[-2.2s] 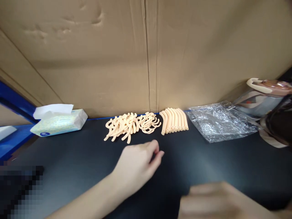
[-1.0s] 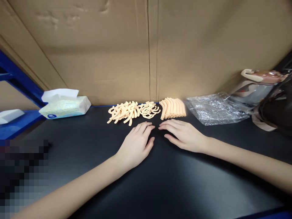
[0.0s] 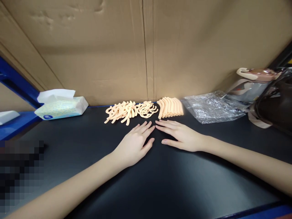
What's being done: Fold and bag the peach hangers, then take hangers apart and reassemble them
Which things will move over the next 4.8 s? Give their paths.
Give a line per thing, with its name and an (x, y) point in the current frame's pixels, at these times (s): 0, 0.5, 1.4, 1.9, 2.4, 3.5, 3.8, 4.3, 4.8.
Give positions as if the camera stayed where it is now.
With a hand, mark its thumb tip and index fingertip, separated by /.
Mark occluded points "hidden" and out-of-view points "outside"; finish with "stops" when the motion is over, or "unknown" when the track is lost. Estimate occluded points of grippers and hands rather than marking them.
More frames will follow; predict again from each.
short peach hanger end piece with curved notch: hidden hidden hidden hidden hidden (145, 121) (144, 131) (144, 132) (147, 127)
short peach hanger end piece with curved notch: hidden hidden hidden hidden hidden (148, 124) (148, 134) (149, 137) (151, 138)
left hand: (153, 139)/(155, 127) (153, 139)/(155, 127) (147, 132)/(148, 132) (124, 114)/(117, 114) (125, 117)/(117, 117) (143, 127)/(137, 131) (145, 135)/(139, 138) (145, 138)/(141, 137) (148, 138)/(150, 133)

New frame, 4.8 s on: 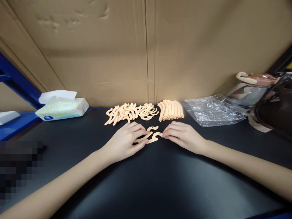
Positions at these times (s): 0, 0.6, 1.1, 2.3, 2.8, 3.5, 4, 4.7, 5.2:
short peach hanger end piece with curved notch: (148, 130) (148, 129) (148, 133) (147, 135) stops
short peach hanger end piece with curved notch: (151, 141) (152, 143) (149, 140) (146, 139) (148, 139) (146, 139) stops
peach hanger hook: hidden hidden hidden hidden hidden hidden (146, 114) (159, 134) (155, 153)
left hand: (149, 141)/(151, 136) (150, 145)/(148, 135) (148, 141)/(151, 139) (145, 141)/(149, 136) (147, 137)/(147, 132) (142, 114)/(141, 115) (144, 113)/(142, 116) (158, 137)/(154, 139) (161, 174)/(162, 171)
right hand: (167, 137)/(163, 139) (167, 138)/(164, 140) (167, 138)/(160, 139) (168, 139)/(156, 137) (168, 138)/(156, 138) (169, 138)/(159, 139) (169, 138)/(160, 139) (169, 136)/(162, 138) (169, 133)/(162, 134)

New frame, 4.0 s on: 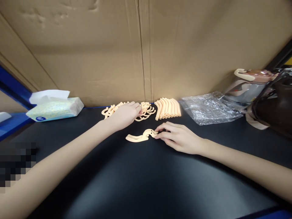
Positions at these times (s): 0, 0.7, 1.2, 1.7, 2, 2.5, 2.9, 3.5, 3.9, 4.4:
peach hanger hook: (142, 114) (154, 134) (152, 154) (148, 155) (148, 160) (142, 170) stops
left hand: (140, 112)/(138, 116) (153, 137)/(149, 139) (156, 175)/(156, 172) (156, 180)/(148, 181) (156, 164)/(148, 168) (130, 125)/(130, 130) (132, 126)/(132, 126) (132, 128)/(132, 126) stops
right hand: (164, 138)/(155, 139) (165, 136)/(158, 138) (165, 133)/(157, 134) (167, 128)/(160, 129) (168, 123)/(162, 123) (168, 96)/(176, 97) (163, 100)/(175, 104) (164, 101)/(175, 106) (166, 102)/(174, 105) (168, 103)/(172, 105)

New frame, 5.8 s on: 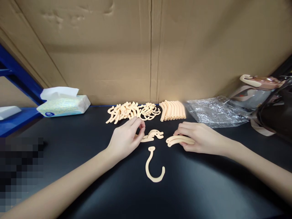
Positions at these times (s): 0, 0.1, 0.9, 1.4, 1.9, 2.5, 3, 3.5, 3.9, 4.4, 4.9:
peach hanger hook: (148, 169) (148, 169) (148, 169) (148, 169) (149, 170) (159, 180) (179, 136) (181, 121) (177, 125) (177, 125) (175, 131)
long peach hanger arm: (187, 142) (187, 142) (186, 144) (178, 143) (186, 145) (186, 145) (186, 145) (186, 145) (183, 148) (176, 168) (162, 177)
long peach hanger arm: (187, 139) (187, 138) (185, 140) (179, 139) (170, 134) stops
left hand: (141, 129)/(142, 131) (141, 130)/(142, 131) (143, 131)/(144, 133) (145, 132)/(144, 135) (148, 131)/(150, 126) (149, 132)/(149, 129) (149, 132)/(149, 126) (171, 165)/(177, 157) (165, 153)/(171, 145) (157, 145)/(162, 149) (159, 153)/(166, 154)
right hand: (184, 142)/(177, 141) (183, 141)/(177, 140) (179, 143)/(173, 142) (175, 141)/(169, 132) (164, 162)/(148, 161) (169, 164)/(156, 162) (177, 136)/(179, 142) (179, 123)/(183, 130) (175, 129)/(178, 134) (175, 130)/(180, 135) (174, 136)/(173, 136)

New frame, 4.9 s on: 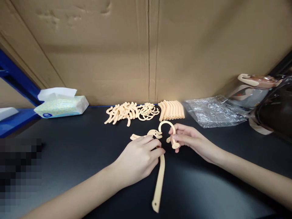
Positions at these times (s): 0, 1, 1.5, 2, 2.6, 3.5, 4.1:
long peach hanger arm: (160, 178) (154, 160) (155, 154) (153, 156) (148, 149) (147, 152) (146, 153)
left hand: (158, 153)/(164, 154) (157, 158)/(155, 160) (154, 155)/(156, 157) (157, 155)/(156, 159) (162, 155)/(167, 146) (161, 156)/(166, 147) (159, 153)/(164, 144)
right hand: (172, 135)/(171, 136) (170, 137)/(171, 134) (172, 135)/(174, 132) (172, 137)/(170, 130) (171, 140)/(169, 133) (169, 138)/(172, 134) (170, 137)/(168, 125)

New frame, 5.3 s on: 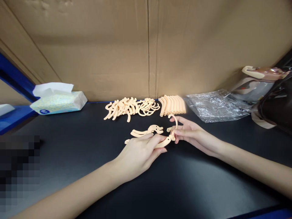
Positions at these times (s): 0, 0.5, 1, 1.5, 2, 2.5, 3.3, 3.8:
peach hanger hook: (176, 126) (176, 127) (176, 128) (179, 126) (177, 126) (176, 128) (171, 129) (155, 123)
long peach hanger arm: (150, 146) (148, 145) (148, 146) (148, 147) (147, 147) (147, 148) (149, 160) (138, 158)
long peach hanger arm: (169, 129) (169, 129) (169, 129) (169, 129) (169, 129) (169, 129) (169, 129) (184, 129)
left hand: (163, 148)/(164, 143) (164, 148)/(162, 147) (164, 149)/(164, 148) (163, 149)/(161, 148) (162, 149)/(158, 150) (161, 149)/(158, 151) (168, 145)/(161, 149) (161, 135)/(157, 137)
right hand: (174, 131)/(170, 122) (173, 132)/(171, 123) (171, 135)/(170, 124) (172, 133)/(171, 122) (172, 134)/(169, 121) (171, 134)/(168, 122) (170, 135)/(165, 123) (175, 130)/(175, 128)

